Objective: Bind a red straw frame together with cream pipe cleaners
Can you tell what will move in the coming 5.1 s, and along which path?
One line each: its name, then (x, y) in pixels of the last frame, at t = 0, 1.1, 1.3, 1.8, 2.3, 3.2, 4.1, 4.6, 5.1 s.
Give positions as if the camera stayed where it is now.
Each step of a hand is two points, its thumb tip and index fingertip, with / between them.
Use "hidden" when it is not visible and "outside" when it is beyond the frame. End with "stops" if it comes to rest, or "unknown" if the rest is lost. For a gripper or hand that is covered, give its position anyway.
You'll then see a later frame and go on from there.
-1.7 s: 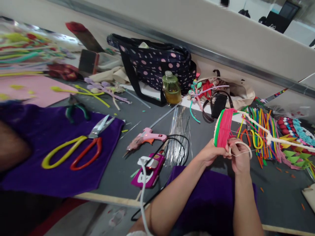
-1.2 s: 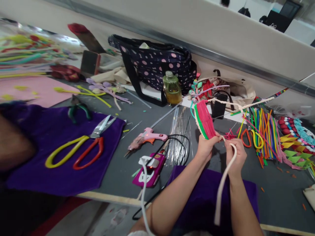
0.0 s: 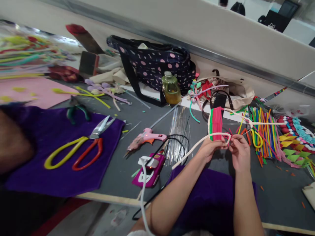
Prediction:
red and green woven frame: (216, 124) (205, 120) (211, 121) (207, 118) (198, 117) (204, 118) (215, 123) (213, 123) (218, 125)
cream pipe cleaner: (204, 139) (232, 127) (234, 127) (242, 141) (231, 130) (230, 137) (238, 134) (235, 136) (236, 145)
left hand: (227, 145)/(225, 143) (220, 138)/(219, 137) (219, 139)/(221, 138) (215, 136)/(216, 134) (215, 134)/(212, 132) (219, 137)/(218, 136) (223, 144)/(221, 142) (221, 143)/(219, 140) (224, 148)/(223, 146)
right hand: (235, 140)/(234, 139) (226, 143)/(224, 147) (227, 142)/(225, 148) (232, 143)/(231, 144) (248, 141)/(245, 141) (233, 146)/(229, 140) (242, 142)/(250, 134) (236, 139)/(239, 131) (243, 141)/(234, 139)

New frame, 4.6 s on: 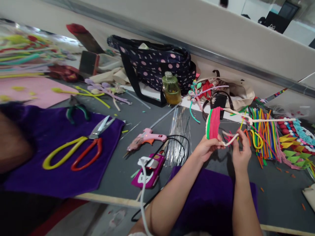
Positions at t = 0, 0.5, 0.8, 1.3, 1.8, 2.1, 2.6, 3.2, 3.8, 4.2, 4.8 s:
red and green woven frame: (214, 124) (218, 126) (220, 128) (218, 125) (193, 121) (210, 122) (209, 123) (215, 128) (216, 124) (215, 124) (217, 126)
cream pipe cleaner: (236, 136) (237, 146) (237, 148) (231, 145) (246, 158) (248, 159) (254, 154) (251, 149) (253, 149) (250, 149) (249, 146)
left hand: (222, 144)/(219, 141) (224, 149)/(223, 147) (225, 153)/(225, 149) (227, 151)/(224, 149) (214, 134)/(212, 133) (220, 140)/(220, 139) (221, 140)/(221, 139) (228, 139)/(227, 140) (229, 144)/(228, 139) (229, 144)/(227, 139) (227, 140)/(226, 135)
right hand: (236, 140)/(239, 132) (244, 142)/(234, 140) (244, 142)/(238, 146) (234, 139)/(232, 141) (228, 144)/(226, 146) (233, 146)/(231, 147) (238, 142)/(241, 141) (235, 139)/(233, 142) (236, 139)/(236, 142) (233, 140)/(232, 142) (235, 139)/(233, 140)

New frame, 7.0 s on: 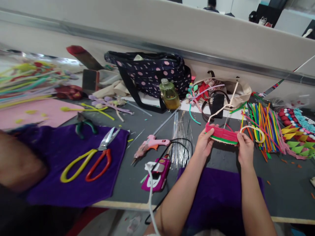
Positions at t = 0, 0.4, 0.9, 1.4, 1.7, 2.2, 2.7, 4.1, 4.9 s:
left hand: (215, 129)/(214, 126) (214, 127)/(219, 130) (213, 126)/(222, 132) (223, 133)/(221, 128) (221, 132)/(219, 127) (220, 132)/(218, 126) (218, 131)/(217, 127) (214, 130)/(214, 126) (215, 130)/(214, 127)

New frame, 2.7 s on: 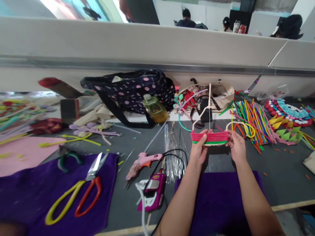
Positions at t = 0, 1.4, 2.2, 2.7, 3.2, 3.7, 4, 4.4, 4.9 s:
red and green woven frame: (210, 138) (209, 137) (209, 138) (210, 138) (209, 138) (209, 138) (211, 138) (211, 139) (218, 141)
left hand: (207, 135)/(206, 131) (204, 134)/(203, 131) (204, 135)/(203, 132) (205, 135)/(204, 132) (204, 135)/(203, 132) (205, 135)/(204, 132) (209, 136)/(208, 133) (209, 136)/(208, 133) (198, 132)/(200, 130)
right hand: (231, 132)/(227, 132) (228, 135)/(226, 132) (227, 136)/(226, 134) (227, 135)/(226, 133) (228, 134)/(227, 132) (229, 133)/(227, 132) (230, 132)/(226, 134) (229, 133)/(228, 130) (237, 132)/(236, 131)

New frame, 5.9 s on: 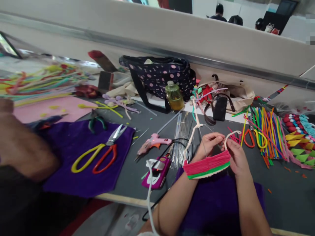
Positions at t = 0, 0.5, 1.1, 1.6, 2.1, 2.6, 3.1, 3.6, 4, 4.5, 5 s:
red and green woven frame: (207, 165) (209, 165) (212, 165) (213, 145) (213, 144) (206, 144) (205, 144) (204, 144) (206, 145) (211, 149) (204, 146)
cream pipe cleaner: (231, 134) (244, 138) (250, 137) (251, 149) (250, 162) (244, 153) (245, 160) (243, 155) (254, 149) (240, 122) (227, 123)
left hand: (224, 138)/(224, 139) (224, 139)/(225, 141) (225, 139)/(224, 141) (227, 143)/(229, 143) (226, 144)/(227, 146) (228, 147)/(226, 148) (230, 146)/(228, 147) (229, 143)/(227, 145) (230, 145)/(227, 145) (229, 150)/(229, 150) (230, 145)/(227, 147)
right hand: (228, 142)/(225, 144) (228, 142)/(228, 143) (228, 142)/(230, 141) (237, 141)/(240, 143) (230, 142)/(233, 144) (229, 145)/(232, 141) (227, 145)/(229, 144) (228, 143)/(228, 142) (227, 144)/(228, 143) (228, 145)/(231, 142) (231, 141)/(227, 141)

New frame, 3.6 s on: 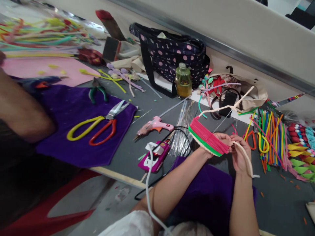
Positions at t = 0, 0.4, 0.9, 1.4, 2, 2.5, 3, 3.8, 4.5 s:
red and green woven frame: (209, 138) (209, 139) (213, 144) (208, 140) (207, 139) (206, 140) (205, 140) (207, 138) (207, 143)
cream pipe cleaner: (247, 157) (260, 154) (249, 123) (235, 122) (246, 127) (248, 129) (251, 142) (256, 140) (227, 120)
left hand: (236, 143)/(231, 144) (235, 144)/(231, 144) (232, 149)/(232, 149) (235, 145)/(231, 146) (234, 143)/(230, 143) (233, 139)/(228, 140) (233, 140)/(229, 141) (234, 145)/(230, 145) (233, 143)/(231, 143)
right hand: (233, 143)/(233, 141) (232, 143)/(232, 142) (232, 144)/(235, 141) (237, 140)/(232, 140) (240, 139)/(240, 139) (241, 141)/(242, 143) (252, 141)/(250, 144) (232, 143)/(231, 142) (233, 140)/(233, 137)

